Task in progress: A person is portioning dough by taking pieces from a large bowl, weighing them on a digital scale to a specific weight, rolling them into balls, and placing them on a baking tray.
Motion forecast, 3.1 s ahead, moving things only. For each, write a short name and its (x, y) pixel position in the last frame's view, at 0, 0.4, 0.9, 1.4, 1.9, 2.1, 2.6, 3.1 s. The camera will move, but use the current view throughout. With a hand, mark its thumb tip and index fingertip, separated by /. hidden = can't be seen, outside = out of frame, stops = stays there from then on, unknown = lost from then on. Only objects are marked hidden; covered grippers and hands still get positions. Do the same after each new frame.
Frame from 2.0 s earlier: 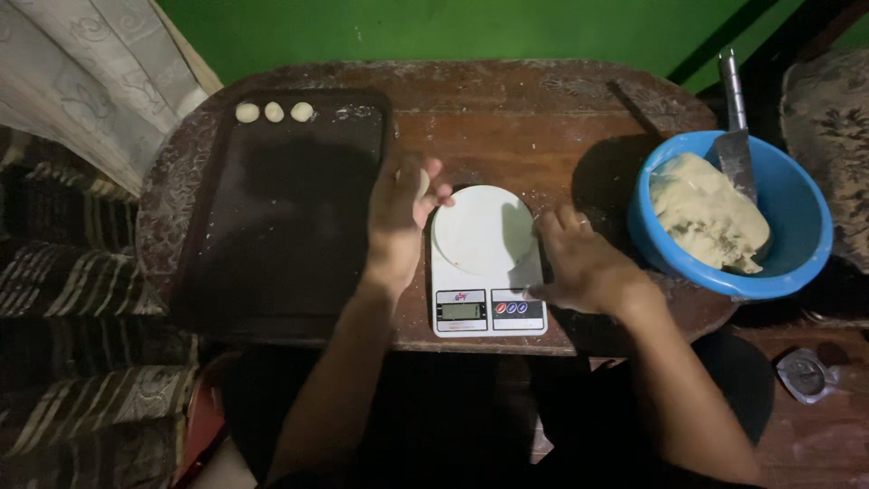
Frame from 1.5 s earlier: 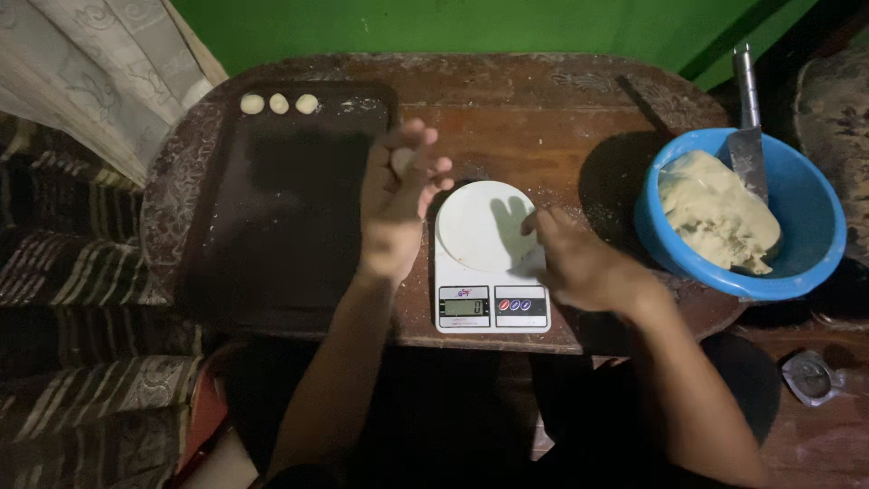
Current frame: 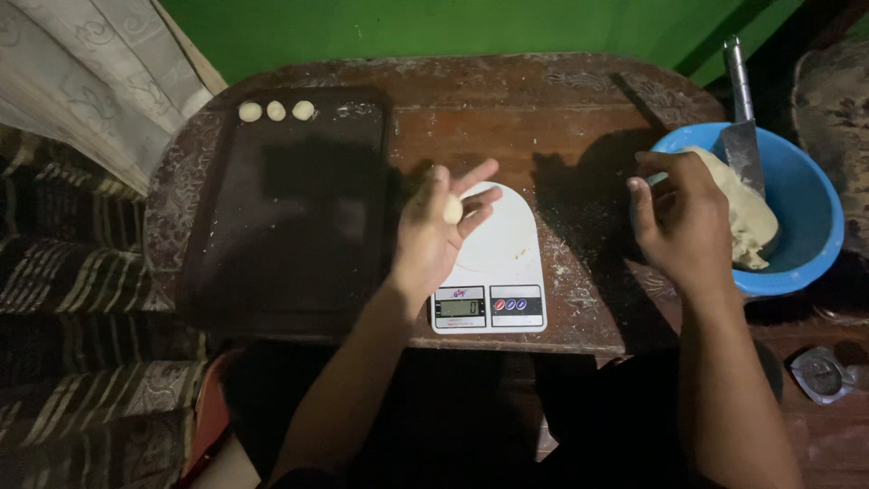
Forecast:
small pale dough ball: (452, 209) (440, 184) (293, 58) (336, 107) (328, 110) stops
left hand: (438, 181)/(465, 189) (462, 196)/(454, 173) (316, 60)/(317, 57) (336, 99)/(338, 99) (338, 119)/(294, 82) (322, 60)/(284, 32) (391, 201)/(363, 166) (386, 203)/(367, 172)
right hand: (640, 186)/(642, 171) (631, 193)/(636, 170) (622, 195)/(627, 173) (618, 199)/(622, 186) (614, 203)/(617, 183) (615, 201)/(617, 188) (730, 235)/(765, 200) (713, 249)/(729, 232)

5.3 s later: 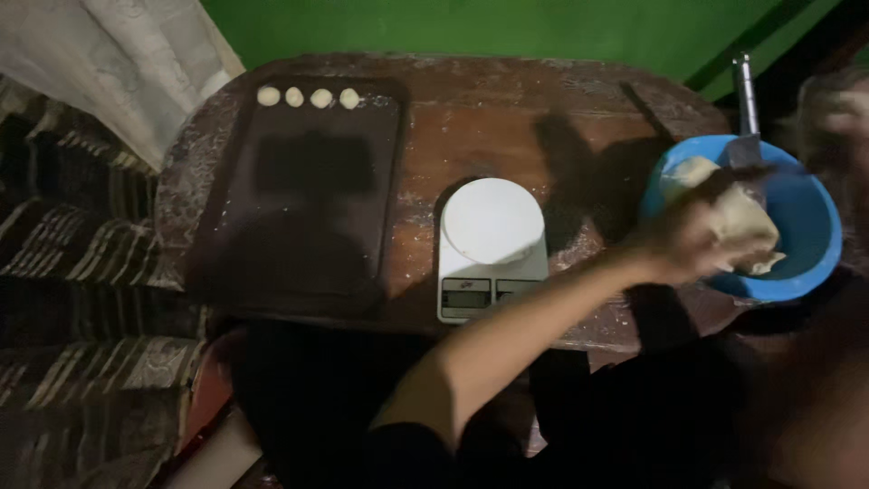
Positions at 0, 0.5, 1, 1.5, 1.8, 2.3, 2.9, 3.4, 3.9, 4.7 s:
small pale dough ball: hidden (547, 244) (475, 188) (492, 220) (492, 220) (492, 220) (491, 217) (434, 216) (463, 189) (443, 206)
left hand: (768, 257)/(745, 236) (554, 229)/(563, 205) (487, 210)/(477, 176) (495, 221)/(482, 175) (426, 184)/(411, 150) (438, 189)/(430, 165) (499, 237)/(505, 215) (425, 189)/(437, 208) (452, 195)/(464, 168) (407, 186)/(427, 227)
right hand: (803, 129)/(804, 109) (547, 256)/(566, 160) (574, 246)/(596, 166) (582, 230)/(592, 198) (636, 197)/(649, 219) (618, 212)/(599, 209) (559, 232)/(579, 194) (563, 234)/(579, 201) (555, 241)/(571, 212) (557, 246)/(561, 215)

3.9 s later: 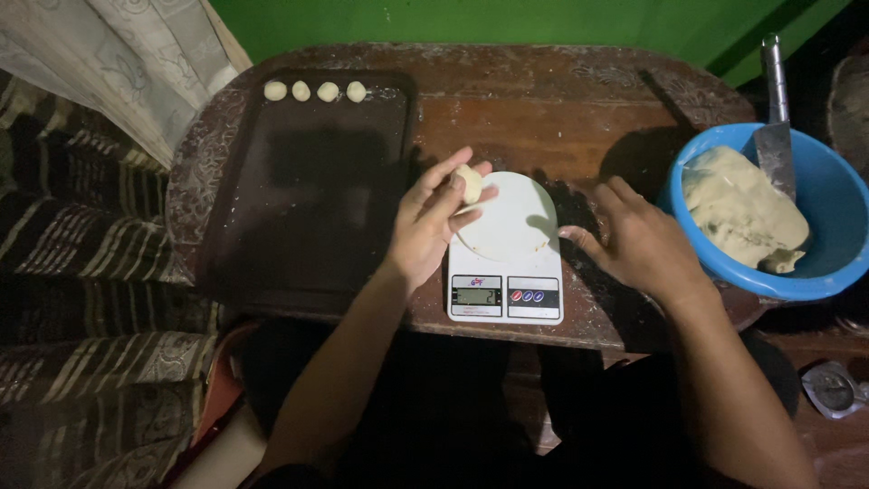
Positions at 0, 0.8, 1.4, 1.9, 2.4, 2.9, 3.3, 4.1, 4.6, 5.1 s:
small pale dough ball: (467, 185) (447, 202) (432, 214) (430, 211) (441, 215) (451, 199) (442, 212) (403, 193) (391, 192) (412, 190)
left hand: (456, 190)/(469, 162) (410, 182)/(431, 224) (420, 178)/(449, 197) (422, 180)/(437, 202) (438, 179)/(462, 189) (429, 185)/(458, 186) (423, 173)/(448, 206) (393, 168)/(409, 162) (371, 169)/(400, 174) (363, 169)/(384, 188)
right hand: (563, 237)/(580, 207) (566, 242)/(570, 209) (562, 246)/(567, 209) (566, 243)/(564, 210) (564, 248)/(565, 216) (564, 246)/(560, 212) (561, 247)/(562, 218) (562, 270)/(560, 242) (561, 271)/(560, 241) (563, 269)/(555, 235)

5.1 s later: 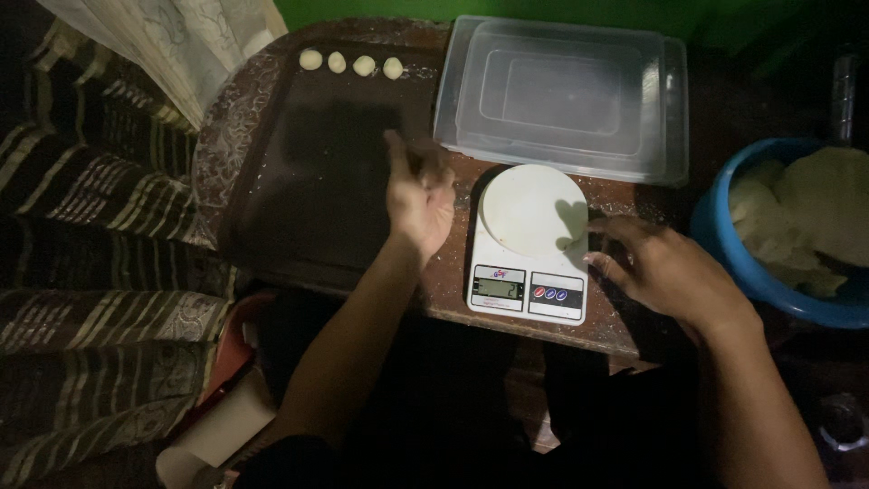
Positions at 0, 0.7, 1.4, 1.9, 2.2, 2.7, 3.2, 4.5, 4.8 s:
small pale dough ball: (451, 173) (482, 174) hidden hidden hidden (497, 147) (398, 40) (429, 66) (429, 66)
left hand: (402, 147)/(422, 169) (494, 190)/(515, 156) (624, 232)/(708, 161) (641, 329)/(696, 167) (656, 265)/(672, 185) (512, 145)/(512, 143) (418, 43)/(412, 21) (428, 128)/(436, 67) (461, 159)/(473, 126)
right hand: (594, 270)/(589, 234) (598, 246)/(618, 201) (678, 179)/(654, 144) (654, 188)/(608, 178) (768, 174)/(676, 205) (651, 243)/(563, 227) (618, 239)/(595, 212) (583, 279)/(599, 229) (565, 285)/(567, 228)

